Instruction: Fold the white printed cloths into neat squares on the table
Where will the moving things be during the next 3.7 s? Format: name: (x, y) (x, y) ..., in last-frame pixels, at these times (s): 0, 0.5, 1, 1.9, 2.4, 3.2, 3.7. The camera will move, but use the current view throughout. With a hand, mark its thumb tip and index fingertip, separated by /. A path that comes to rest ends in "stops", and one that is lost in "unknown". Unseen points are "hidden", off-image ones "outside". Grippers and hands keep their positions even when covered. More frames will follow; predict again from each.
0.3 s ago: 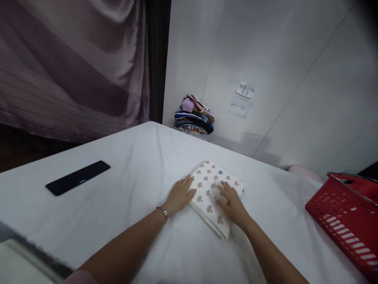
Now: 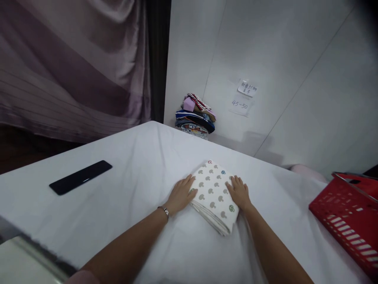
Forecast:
left hand: (195, 190)/(195, 178) (196, 191)/(196, 178) (196, 191)/(196, 179) (200, 204)/(197, 189) (199, 213)/(203, 207) (194, 209)/(197, 208) (181, 205)/(191, 206)
right hand: (228, 184)/(231, 177) (208, 174)/(212, 165) (199, 178)/(202, 169) (229, 210)/(226, 198) (223, 224)/(217, 213) (221, 224)/(216, 215) (226, 227)/(222, 218)

